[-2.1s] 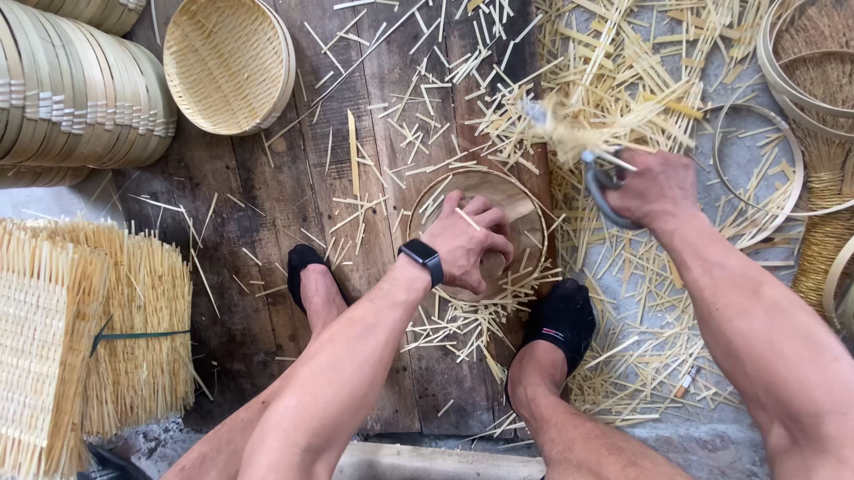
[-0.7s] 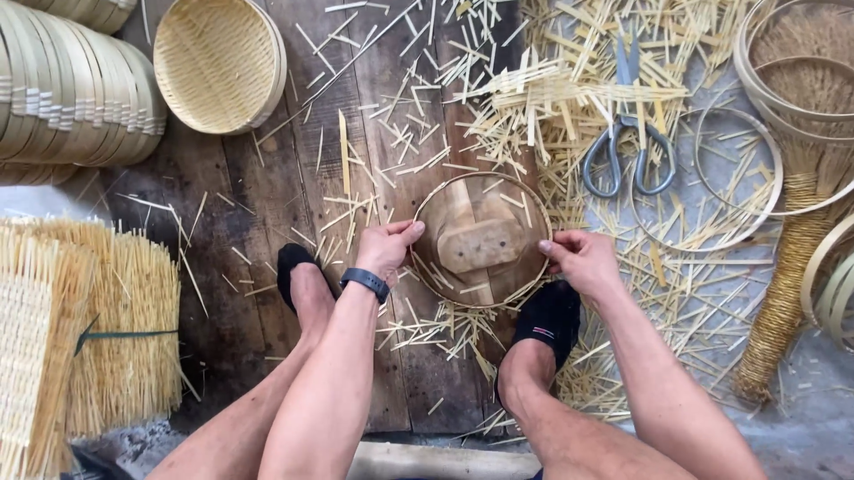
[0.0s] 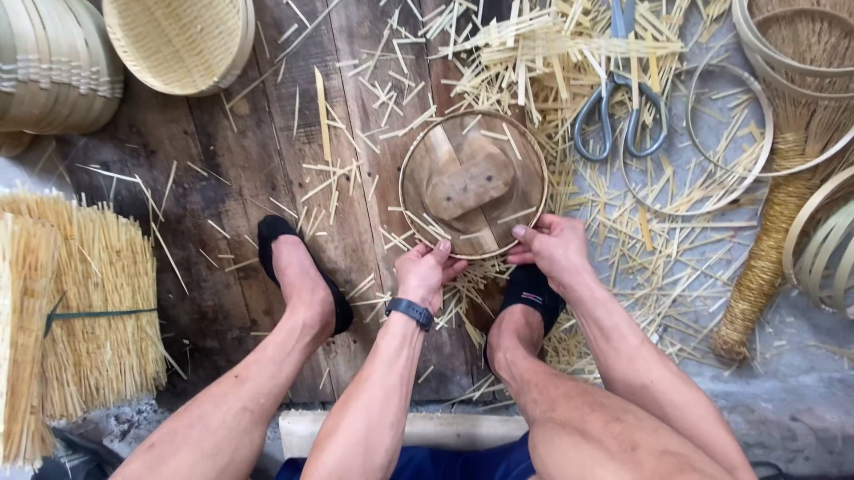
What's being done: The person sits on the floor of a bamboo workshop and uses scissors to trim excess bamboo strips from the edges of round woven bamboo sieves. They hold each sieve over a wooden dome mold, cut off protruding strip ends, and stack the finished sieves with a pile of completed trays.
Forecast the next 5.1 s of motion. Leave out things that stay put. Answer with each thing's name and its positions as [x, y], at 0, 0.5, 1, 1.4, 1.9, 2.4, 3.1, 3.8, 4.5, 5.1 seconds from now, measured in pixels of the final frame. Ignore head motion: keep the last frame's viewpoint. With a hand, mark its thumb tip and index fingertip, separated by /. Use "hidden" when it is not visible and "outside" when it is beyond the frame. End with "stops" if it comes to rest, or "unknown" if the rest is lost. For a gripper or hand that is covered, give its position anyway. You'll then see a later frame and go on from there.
round wooden dome mold: [472, 184] [457, 220] [565, 187] [556, 205] [542, 216] [529, 212] [435, 224] [357, 226] [375, 195] [375, 195]
round woven bamboo sieve: [472, 184] [453, 220] [425, 200] [408, 194] [100, 9] [113, 29] [123, 44] stops
woven bamboo mat: [11, 333] [11, 333] [11, 333] [11, 333] [11, 333] [11, 333] [11, 333] outside [160, 245] [323, 207]
left hand: [444, 245]/[451, 245] [413, 221]/[421, 202] [356, 183]/[366, 183] [483, 228]/[470, 199] [181, 97]/[195, 81] [192, 116]/[201, 93] [362, 154]/[360, 160] [280, 269]/[255, 233] [229, 288]/[225, 273] [311, 282]/[312, 264]
right hand: [516, 233]/[514, 230] [456, 228]/[494, 178] [600, 191]/[574, 172] [604, 199]/[592, 192] [608, 205]/[599, 197] [609, 204]/[601, 186] [556, 200]/[522, 188] [455, 205]/[443, 205] [515, 163]/[490, 170] [550, 153]/[513, 163]

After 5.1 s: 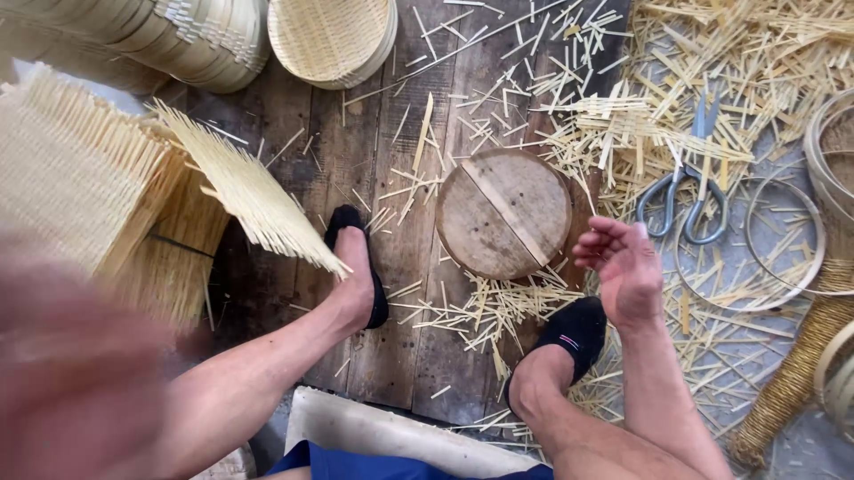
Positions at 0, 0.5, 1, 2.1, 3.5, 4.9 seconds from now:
woven bamboo mat: [402, 209] [518, 218] [516, 228] stops
thin bamboo hoop: [749, 244] [749, 244] [749, 244] [703, 272] [530, 193] [531, 220]
left hand: [411, 270]/[419, 253] [459, 227]/[427, 188] [448, 227]/[437, 220] [595, 204]/[601, 178] [431, 169]/[449, 175] [466, 212]/[458, 208]
right hand: [642, 225]/[598, 224] [580, 250]/[581, 240] [570, 251]/[574, 240] outside [620, 211]/[610, 205] [598, 226]/[608, 223]

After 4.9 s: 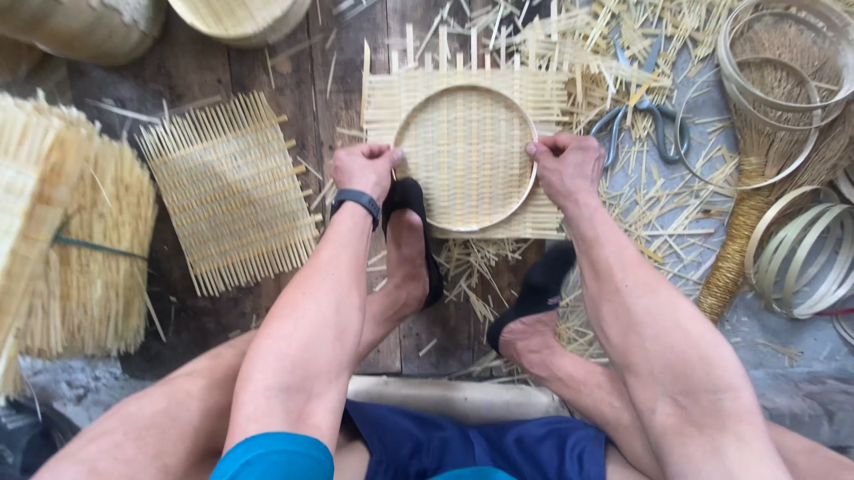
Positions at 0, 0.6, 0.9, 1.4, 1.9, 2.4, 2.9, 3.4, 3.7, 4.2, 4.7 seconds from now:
large metal scissors: [638, 107] [638, 107] [638, 107] [638, 107] [638, 107] [638, 107] [636, 106] [613, 147] [608, 218] [570, 171] [558, 159]
round wooden dome mold: hidden hidden hidden hidden hidden hidden [474, 130] [486, 129] [487, 149] [494, 167] [494, 160]
woven bamboo mat: [467, 153] [460, 158] [456, 156] [481, 132] [467, 129] [477, 137] [533, 119] [551, 74] [542, 106] [546, 131] [548, 123]
thin bamboo hoop: [466, 157] [468, 172] [468, 171] [489, 169] [470, 184] [465, 157] [472, 131] [481, 133] [483, 151] [490, 169] [490, 162]
left hand: [400, 157]/[390, 155] [403, 171]/[392, 168] [402, 168]/[391, 165] [469, 106]/[470, 100] [469, 97]/[462, 117] [477, 107]/[463, 77] [471, 220]/[491, 206] [510, 180]/[507, 125] [501, 198]/[512, 155] [500, 195]/[509, 123] [497, 193]/[506, 121]
right hand: [533, 149]/[542, 144] [448, 204]/[479, 140] [431, 240]/[458, 153] [441, 229]/[449, 170] [488, 104]/[486, 103] [657, 112]/[656, 117] [600, 162]/[630, 134] [606, 184]/[613, 184] [590, 231]/[596, 256] [573, 189]/[608, 169] [573, 177]/[601, 165]

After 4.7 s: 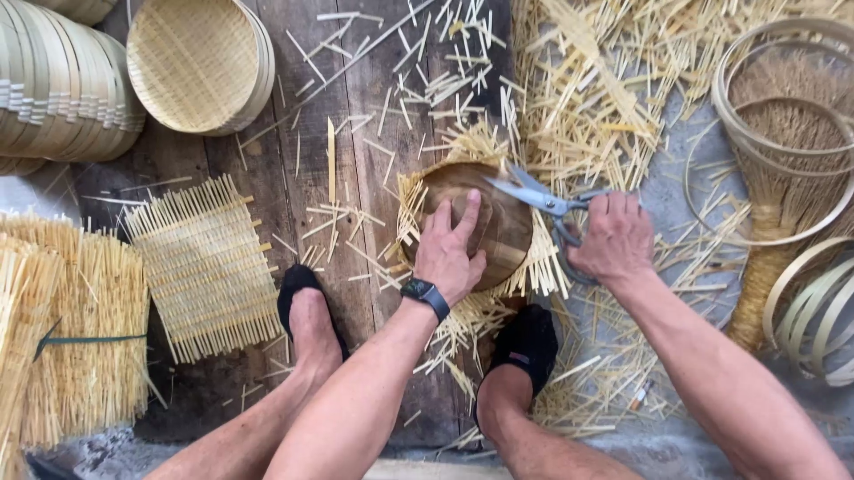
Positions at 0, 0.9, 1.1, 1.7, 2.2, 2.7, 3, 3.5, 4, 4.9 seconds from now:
large metal scissors: [555, 205] [556, 190] [539, 183] [556, 188] [547, 188] [545, 184] [541, 186] [545, 185] [533, 189] [549, 191]
round wooden dome mold: [470, 224] [457, 224] [466, 228] [466, 228] [463, 233] [465, 230] [465, 230] [456, 235] stops
woven bamboo mat: [470, 224] [457, 224] [466, 228] [466, 228] [463, 233] [465, 230] [465, 230] [456, 235] stops
thin bamboo hoop: [470, 224] [457, 224] [466, 228] [466, 228] [463, 233] [465, 230] [465, 230] [456, 235] stops
left hand: [479, 254]/[474, 188] [447, 238]/[478, 187] [453, 256]/[498, 203] [495, 262]/[498, 220] [473, 278]/[493, 238] [479, 257]/[455, 189] [470, 265]/[468, 191] [451, 270]/[471, 196] [449, 264]/[474, 211] [490, 282]/[481, 229]
right hand: [570, 227]/[600, 213] [582, 199]/[605, 203] [566, 198]/[594, 189] [595, 196]/[608, 199] [567, 193]/[595, 187] [587, 196]/[599, 187] [584, 183]/[594, 189] [567, 184]/[588, 190] [578, 195]/[587, 195] [574, 191]/[596, 192]

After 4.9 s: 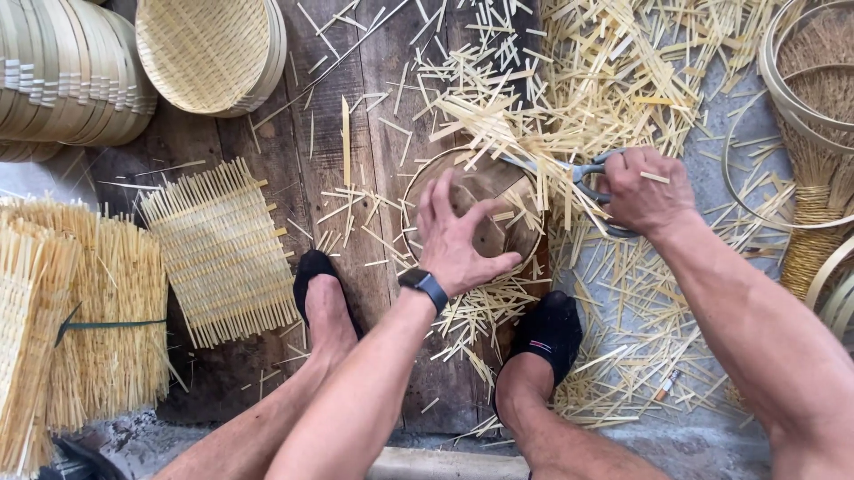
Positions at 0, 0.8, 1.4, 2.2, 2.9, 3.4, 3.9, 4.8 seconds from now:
large metal scissors: [576, 173] [582, 176] [657, 270] [623, 191] [631, 190] stops
round wooden dome mold: [474, 213] [478, 222] [477, 231] [483, 232] [498, 243] [496, 238] [497, 206] [641, 237]
woven bamboo mat: [474, 213] [478, 222] [478, 231] [483, 232] [498, 243] [496, 238] [497, 206] [454, 229]
thin bamboo hoop: [474, 213] [478, 222] [478, 231] [483, 232] [498, 243] [496, 238] [497, 206] [454, 229]
left hand: [511, 268]/[503, 213] [469, 278]/[487, 253] [469, 278]/[486, 257] [473, 157]/[467, 157] [478, 173]/[462, 164] [431, 222]/[428, 221] [456, 248]/[465, 249] [395, 194]/[400, 197]
right hand: [601, 174]/[624, 176] [609, 196]/[619, 196] [663, 296]/[670, 282] [596, 234]/[620, 215] [556, 249]/[577, 233] [556, 250]/[555, 248] [548, 248]/[545, 248] [681, 262]/[639, 227]

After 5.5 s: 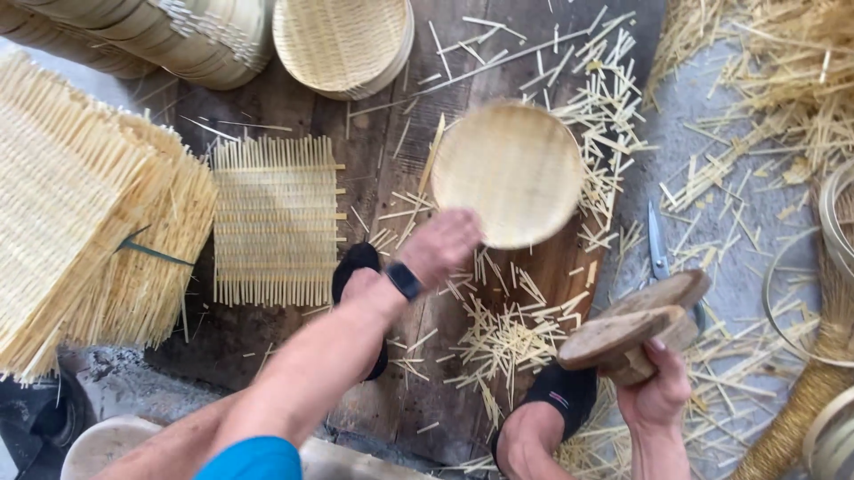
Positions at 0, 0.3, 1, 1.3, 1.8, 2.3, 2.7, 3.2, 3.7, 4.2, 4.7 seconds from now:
round wooden dome mold: [635, 324] [637, 334] [558, 263] [582, 287] hidden hidden hidden hidden hidden hidden hidden
woven bamboo mat: [507, 175] [337, 16] [344, 36] stops
woven bamboo mat: [275, 220] [275, 220] [271, 225] [274, 230] [496, 250] [530, 243] [536, 241] stops
thin bamboo hoop: [507, 175] [338, 17] [345, 30] [345, 30] [345, 30] [345, 30] [345, 30] [345, 30] [345, 30] [345, 30] hidden
thin bamboo hoop: [821, 296] [821, 296] [821, 296] [821, 296] [821, 296] [821, 296] [821, 296] outside [680, 286] [591, 225] [531, 233]
left hand: [465, 237]/[481, 226] [334, 93]/[351, 78] [358, 217]/[285, 187] [344, 248]/[329, 245] [487, 352]/[501, 321] [458, 240]/[424, 201] [474, 244]/[469, 227] [489, 223]/[453, 184] [553, 212]/[582, 236] [471, 207]/[477, 233] [459, 220]/[454, 205]
right hand: [659, 345]/[637, 317] [663, 352]/[655, 322] [583, 289]/[568, 265] [671, 322]/[629, 285] [650, 295]/[593, 279] [586, 281]/[592, 268] [646, 284]/[662, 277] [844, 418]/[837, 406] outside/[831, 330] [764, 252]/[689, 256] [606, 253]/[615, 236]

